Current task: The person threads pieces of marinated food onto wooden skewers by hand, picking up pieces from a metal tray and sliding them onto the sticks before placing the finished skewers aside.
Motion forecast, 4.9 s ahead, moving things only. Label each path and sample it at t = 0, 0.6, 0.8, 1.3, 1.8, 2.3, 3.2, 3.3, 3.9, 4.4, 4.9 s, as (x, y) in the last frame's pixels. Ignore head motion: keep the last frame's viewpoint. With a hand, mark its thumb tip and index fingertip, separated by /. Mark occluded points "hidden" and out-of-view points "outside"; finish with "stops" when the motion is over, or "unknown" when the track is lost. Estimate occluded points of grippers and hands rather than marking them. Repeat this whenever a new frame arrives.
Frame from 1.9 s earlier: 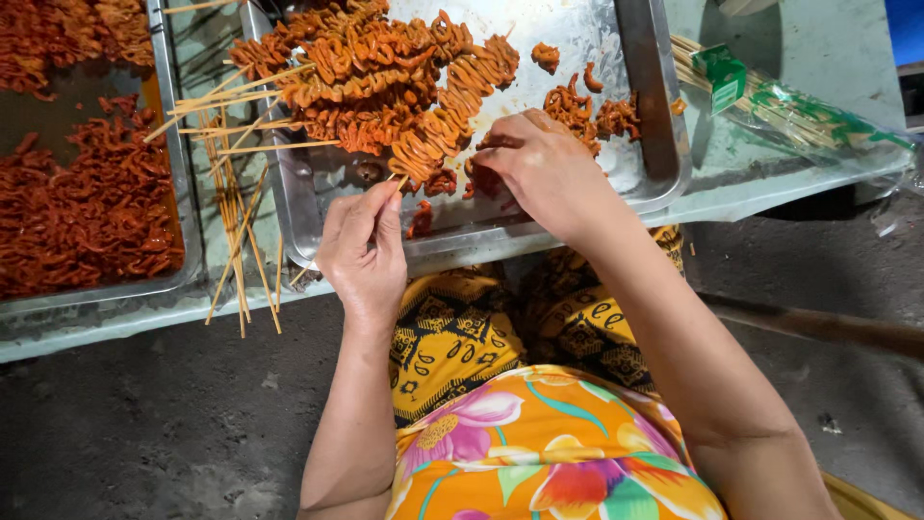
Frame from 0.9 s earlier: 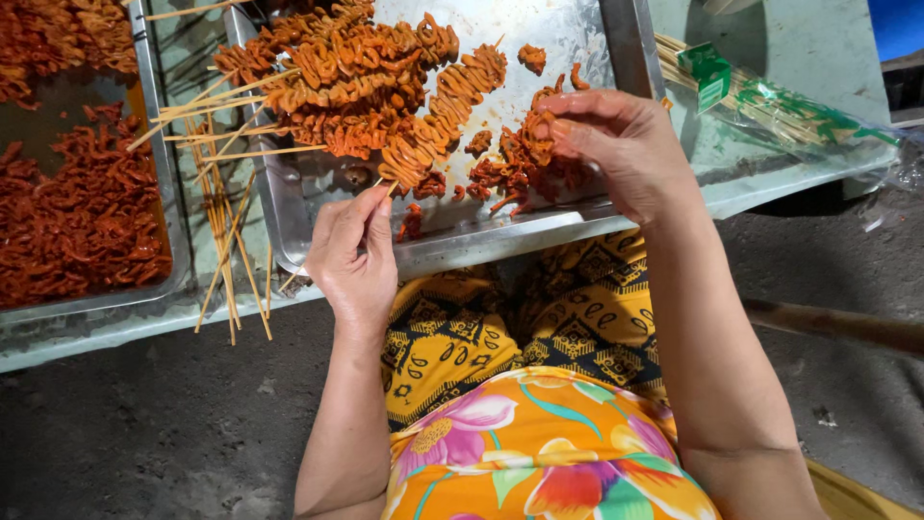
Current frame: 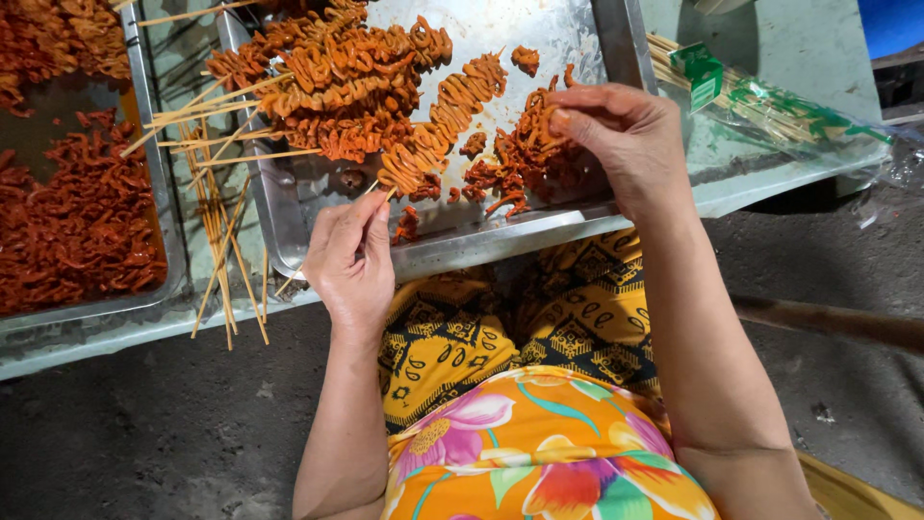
wooden skewer threaded with orange marinated food: (439, 127) (450, 132) (451, 133) (485, 150) (488, 151) (488, 150) (497, 146) stops
strip of orange marinated food: (557, 118) (565, 98) (565, 101) (568, 105) (568, 101) (569, 106) (577, 96) (574, 90) (575, 95) (575, 96) (576, 103)
left hand: (383, 206)/(376, 194) (389, 210)/(380, 198) (391, 211)/(383, 199) (408, 220)/(403, 207) (410, 219)/(406, 206) (411, 218)/(407, 204) (419, 218)/(414, 205) stops
right hand: (560, 120)/(562, 96) (591, 92)/(577, 79) (583, 101)/(578, 76) (587, 98)/(583, 85) (586, 100)/(582, 84) (578, 101)/(575, 88) (586, 84)/(576, 97) (591, 85)/(582, 82) (589, 97)/(590, 77) stops

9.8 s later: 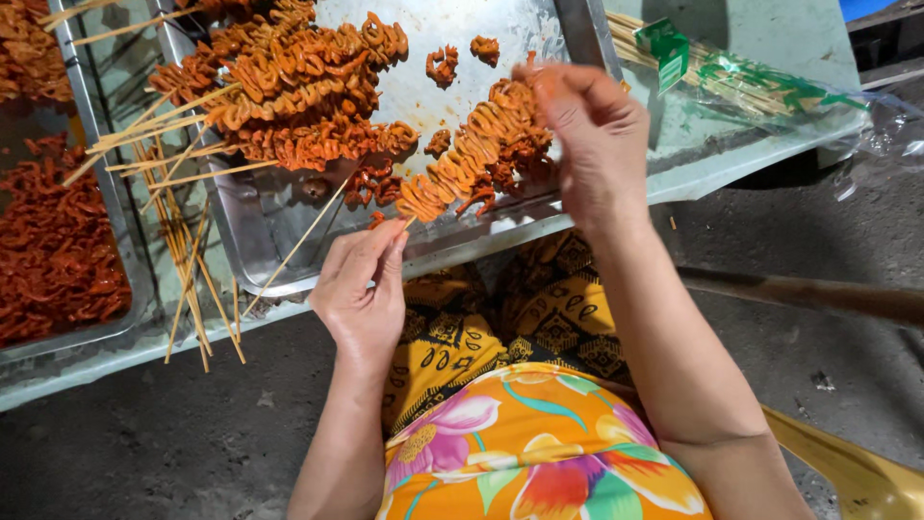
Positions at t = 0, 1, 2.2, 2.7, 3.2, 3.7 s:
wooden skewer threaded with orange marinated food: (468, 153) (463, 151) (473, 146) (483, 132) (487, 121) (495, 110)
left hand: (400, 234)/(392, 222) (387, 233)/(382, 220) (405, 227)/(399, 217) (411, 220)/(404, 209) (412, 214)/(405, 203) (406, 211)/(399, 199)
right hand: (550, 87)/(546, 78) (553, 93)/(549, 73) (525, 104)/(522, 74) (503, 133)/(511, 94) (459, 178)/(449, 112) (441, 194)/(433, 122)

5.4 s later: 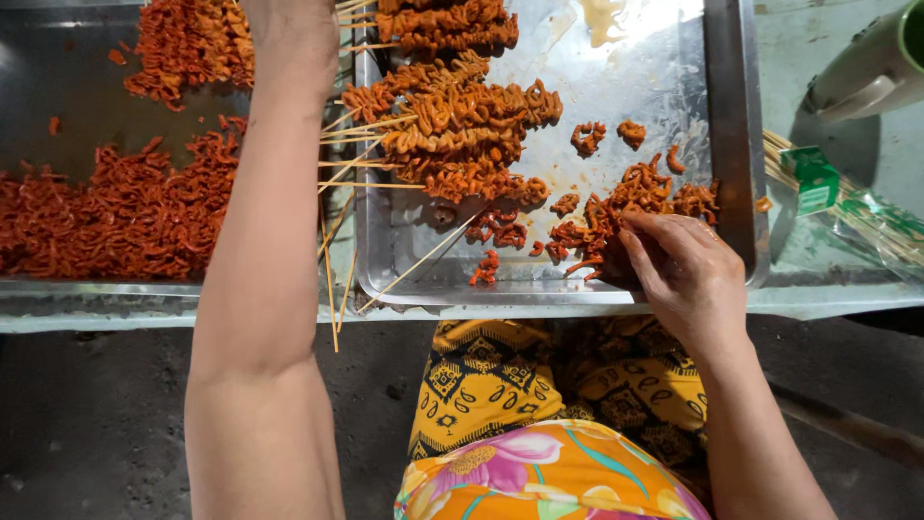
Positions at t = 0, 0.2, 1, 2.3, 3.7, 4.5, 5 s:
shiny rectangular metal tray: (556, 108) (556, 108) (556, 108) (568, 90) (575, 80) stops
right hand: (628, 235)/(632, 216) (627, 234)/(631, 216) (628, 231)/(634, 215) (627, 227)/(651, 198) stops

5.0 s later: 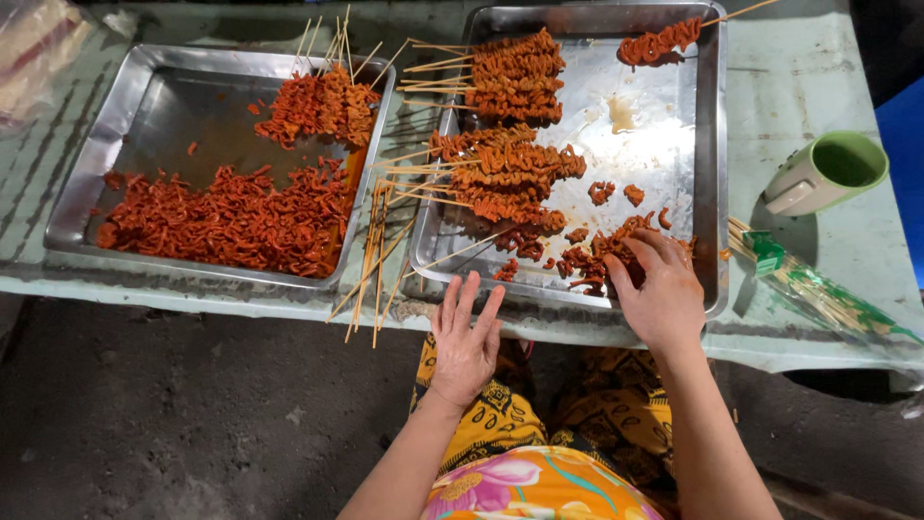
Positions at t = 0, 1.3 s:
left hand: (494, 320)/(500, 288) (491, 383)/(506, 345)

